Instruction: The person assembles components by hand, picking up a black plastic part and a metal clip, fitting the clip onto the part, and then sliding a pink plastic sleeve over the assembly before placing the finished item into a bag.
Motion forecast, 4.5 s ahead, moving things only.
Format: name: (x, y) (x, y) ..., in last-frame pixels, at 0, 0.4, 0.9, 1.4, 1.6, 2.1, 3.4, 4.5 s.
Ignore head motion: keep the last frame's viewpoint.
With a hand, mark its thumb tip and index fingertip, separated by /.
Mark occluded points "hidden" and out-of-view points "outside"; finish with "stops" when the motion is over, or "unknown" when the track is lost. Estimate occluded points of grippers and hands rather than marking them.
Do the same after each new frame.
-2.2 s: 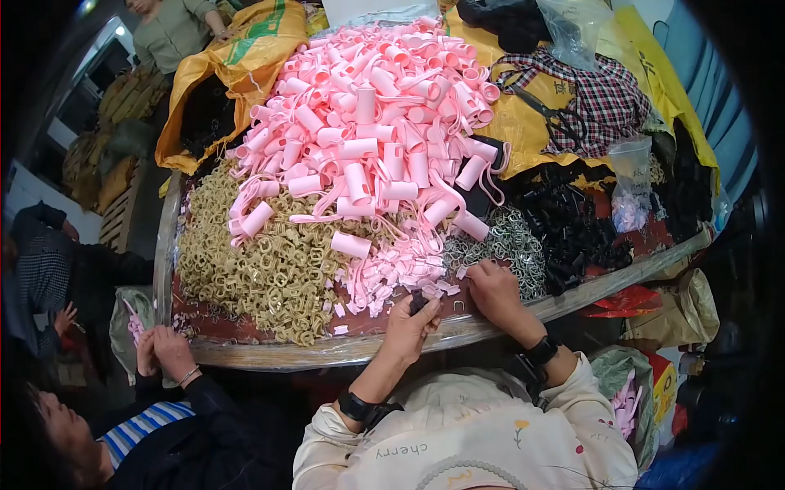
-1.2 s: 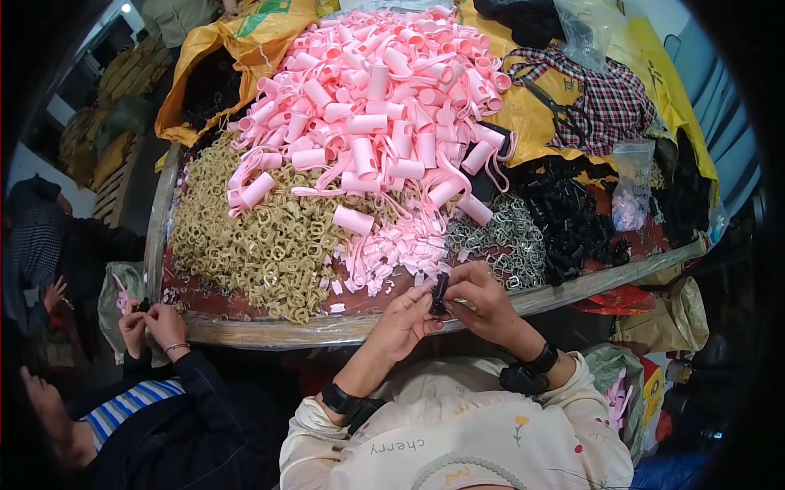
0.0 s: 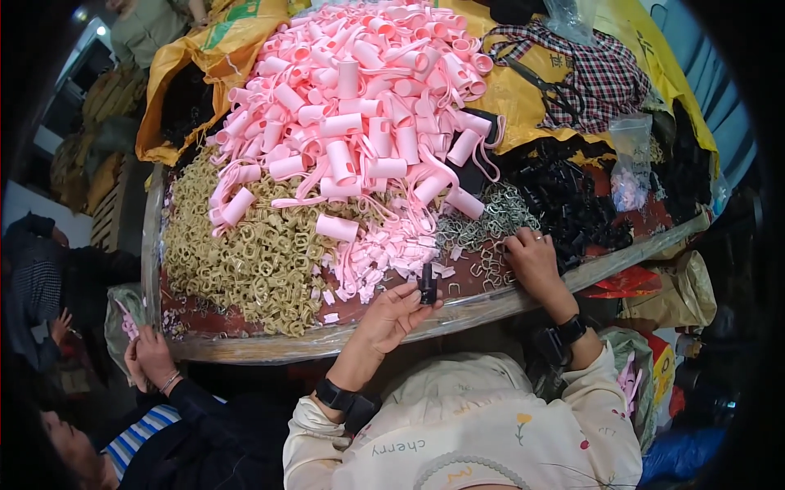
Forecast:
black plastic part: (428, 285) (423, 287) (433, 297) (427, 298) (420, 294) (415, 296) (406, 287) (396, 295)
small metal clip: hidden (484, 245) (465, 262) (442, 280) (432, 288) (425, 296) (422, 293) hidden
left hand: (417, 295)/(429, 285) (412, 298)/(425, 289) (413, 306)/(425, 300) (410, 308)/(423, 297) (408, 304)/(420, 292) (399, 307)/(412, 293) (391, 299)/(406, 286) (384, 312)/(395, 300)
right hand: (510, 256)/(511, 247) (494, 248)/(496, 246) (452, 321)/(438, 313) (448, 309)/(440, 301) (443, 295)/(436, 288) (432, 308)/(431, 304) (430, 295)/(434, 292) (411, 307)/(416, 306)

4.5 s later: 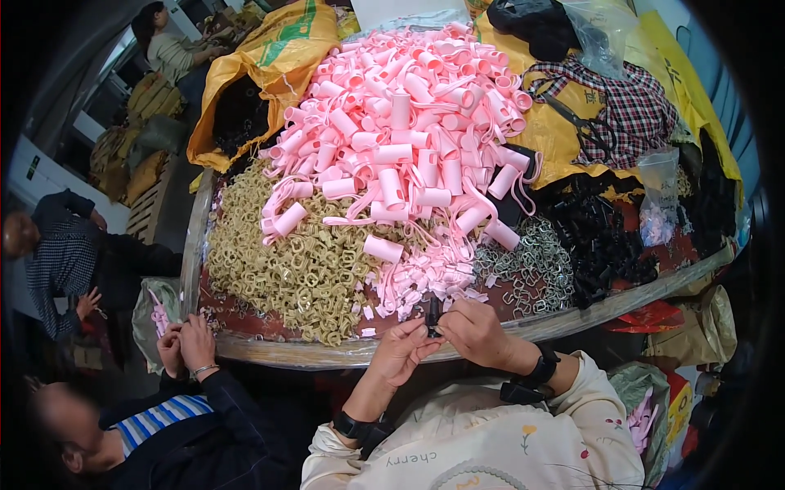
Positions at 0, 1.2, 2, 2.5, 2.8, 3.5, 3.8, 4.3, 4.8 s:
black plastic part: (433, 315) (420, 321) (334, 308) (333, 316) (364, 316) (405, 309) (417, 313) (404, 307) (416, 294)
beige plastic ring: hidden hidden hidden hidden hidden (423, 321) (421, 323) (405, 320) (416, 307)
left hand: (420, 330)/(431, 320) (416, 337)/(420, 319) (339, 320)/(336, 312) (336, 327)/(332, 318) (363, 331)/(360, 313) (401, 323)/(405, 309) (412, 330)/(418, 315) (403, 324)/(403, 310) (417, 309)/(414, 299)
right hand: (446, 326)/(450, 326) (442, 340)/(447, 321) (384, 316)/(377, 306) (375, 305)/(369, 294) (378, 325)/(385, 326) (434, 322)/(431, 316) (430, 320)/(430, 315) (450, 317)/(456, 304) (496, 282)/(493, 276)

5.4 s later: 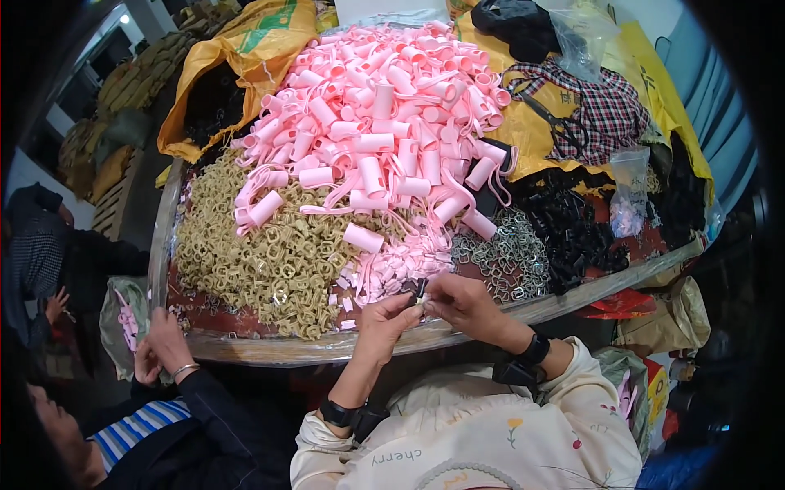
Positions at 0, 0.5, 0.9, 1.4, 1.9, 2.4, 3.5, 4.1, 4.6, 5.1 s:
black plastic part: (418, 292) (442, 292) (428, 270) (438, 290) (447, 302) (454, 310) hidden hidden hidden hidden
black plastic part: hidden hidden hidden hidden hidden hidden hidden hidden (396, 262) (405, 297)
pink plastic sleeve: (480, 224) (480, 224) (477, 229) (471, 284) (452, 301) (455, 307) (631, 384) hidden hidden hidden
beige plastic ring: (418, 304) (433, 303) (422, 280) (424, 292) (433, 304) hidden hidden hidden hidden hidden
left hand: (414, 309)/(416, 295) (434, 304)/(435, 293) (420, 276)/(424, 268) (423, 290)/(428, 279) (431, 304)/(434, 294) (445, 308)/(450, 298) (552, 289)/(562, 273) (560, 263)/(566, 252) (395, 267)/(394, 248) (419, 300)/(416, 294)
right hand: (430, 309)/(434, 298) (461, 293)/(467, 281) (492, 246)/(494, 226) (469, 280)/(461, 278) (448, 308)/(449, 289) (452, 320)/(454, 293) (622, 390)/(639, 376) (548, 299)/(554, 287) (505, 266)/(505, 262) (466, 282)/(466, 275)

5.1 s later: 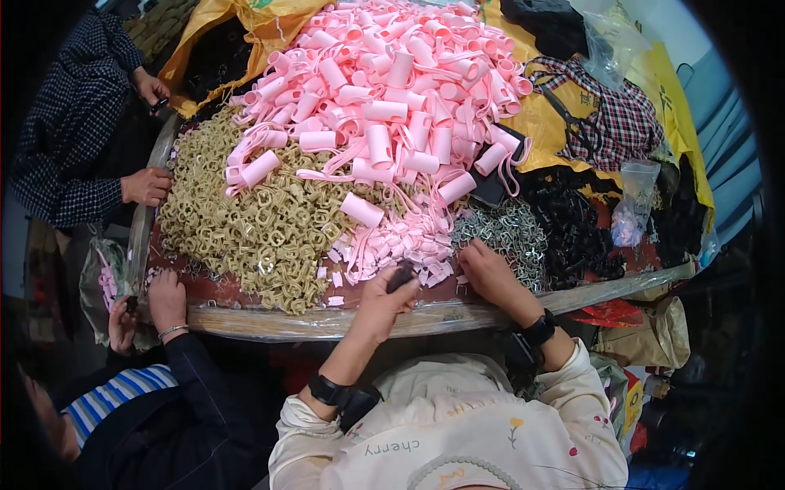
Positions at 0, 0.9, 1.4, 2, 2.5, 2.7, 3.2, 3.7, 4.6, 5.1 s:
black plastic part: (400, 277) (436, 275) (441, 280) (427, 295) (435, 288) (439, 287) (445, 276) (429, 271) (432, 283) (421, 288)
small metal clip: hidden hidden hidden hidden hidden hidden (495, 253) (443, 279) (433, 294) hidden
left hand: (414, 282)/(412, 275) (453, 279)/(452, 279) (434, 283)/(445, 273) (420, 298)/(429, 290) (420, 293)/(434, 284) (425, 291)/(437, 285) (432, 280)/(441, 274) (419, 280)/(431, 269) (420, 294)/(429, 284) (409, 301)/(416, 290)
right hand: (463, 268)/(464, 262) (463, 285)/(466, 279) (459, 291)/(460, 287) (438, 306)/(438, 300) (460, 283)/(463, 276) (506, 256)/(508, 248) (499, 250)/(498, 255) (450, 277)/(448, 278) (446, 297)/(450, 293) (431, 302)/(436, 295)

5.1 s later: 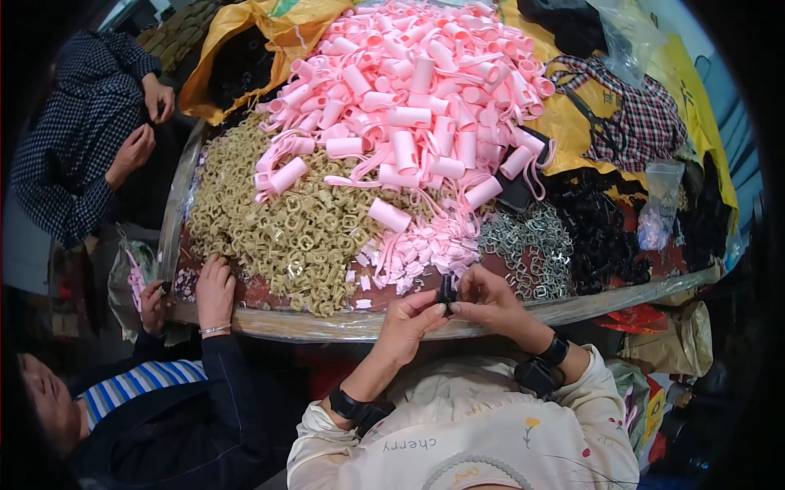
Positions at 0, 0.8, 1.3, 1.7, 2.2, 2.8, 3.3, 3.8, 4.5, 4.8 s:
black plastic part: (446, 294) (374, 271) (428, 268) (432, 266) (433, 277) (434, 285) (378, 256) (438, 265) (453, 284) (450, 275)
beige plastic ring: hidden (408, 253) (448, 277) (454, 274) (452, 285) (437, 297) (383, 267) (439, 279) (452, 295) (443, 284)
left hand: (435, 306)/(442, 295) (369, 285)/(372, 273) (421, 280)/(429, 263) (425, 278)/(434, 268) (425, 288)/(433, 276) (424, 301)/(431, 290) (394, 272)/(391, 260) (436, 283)/(431, 265) (445, 296)/(450, 284) (442, 286)/(446, 273)
right hand: (457, 308)/(461, 301) (411, 255)/(415, 253) (442, 278)/(439, 271) (458, 278)/(454, 262) (464, 288)/(462, 282) (444, 295)/(448, 290) (465, 290)/(466, 278) (457, 299)/(457, 289) (460, 303)/(461, 283) (472, 284)/(470, 266)

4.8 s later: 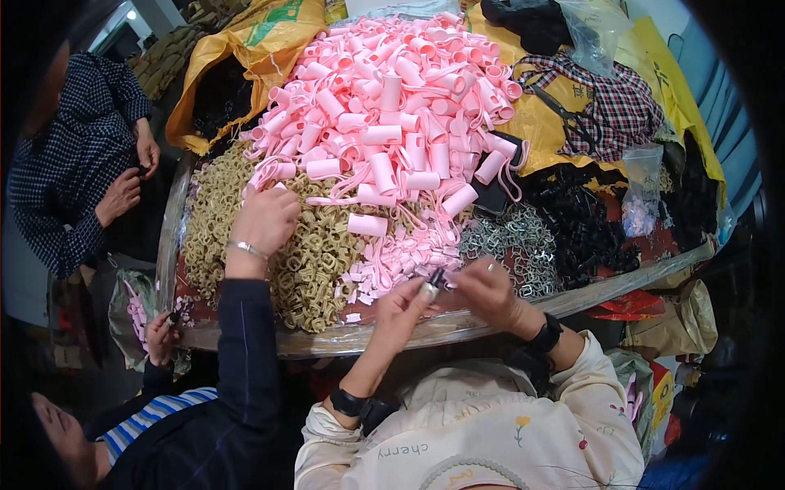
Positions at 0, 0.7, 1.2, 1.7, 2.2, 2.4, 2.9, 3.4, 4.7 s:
black plastic part: (434, 282) (442, 276) (449, 299) (455, 306) hidden hidden hidden hidden hidden
pink plastic sleeve: (459, 200) (456, 275) (463, 297) (469, 306) (562, 365) (591, 384) (642, 415) (607, 376) hidden
left hand: (427, 293)/(431, 280) (421, 280)/(426, 267) (429, 295)/(431, 284) (443, 308)/(439, 284) (459, 321)/(452, 279) (480, 333)/(471, 281) (555, 310)/(563, 272) (624, 353)/(633, 309) (446, 235)/(460, 234)
right hand: (456, 289)/(452, 271) (458, 288)/(451, 257) (457, 315)/(456, 283) (459, 321)/(461, 291) (475, 352)/(459, 302) (486, 368)/(473, 324) (635, 405)/(645, 398) (586, 389)/(599, 359) (515, 290)/(514, 281)

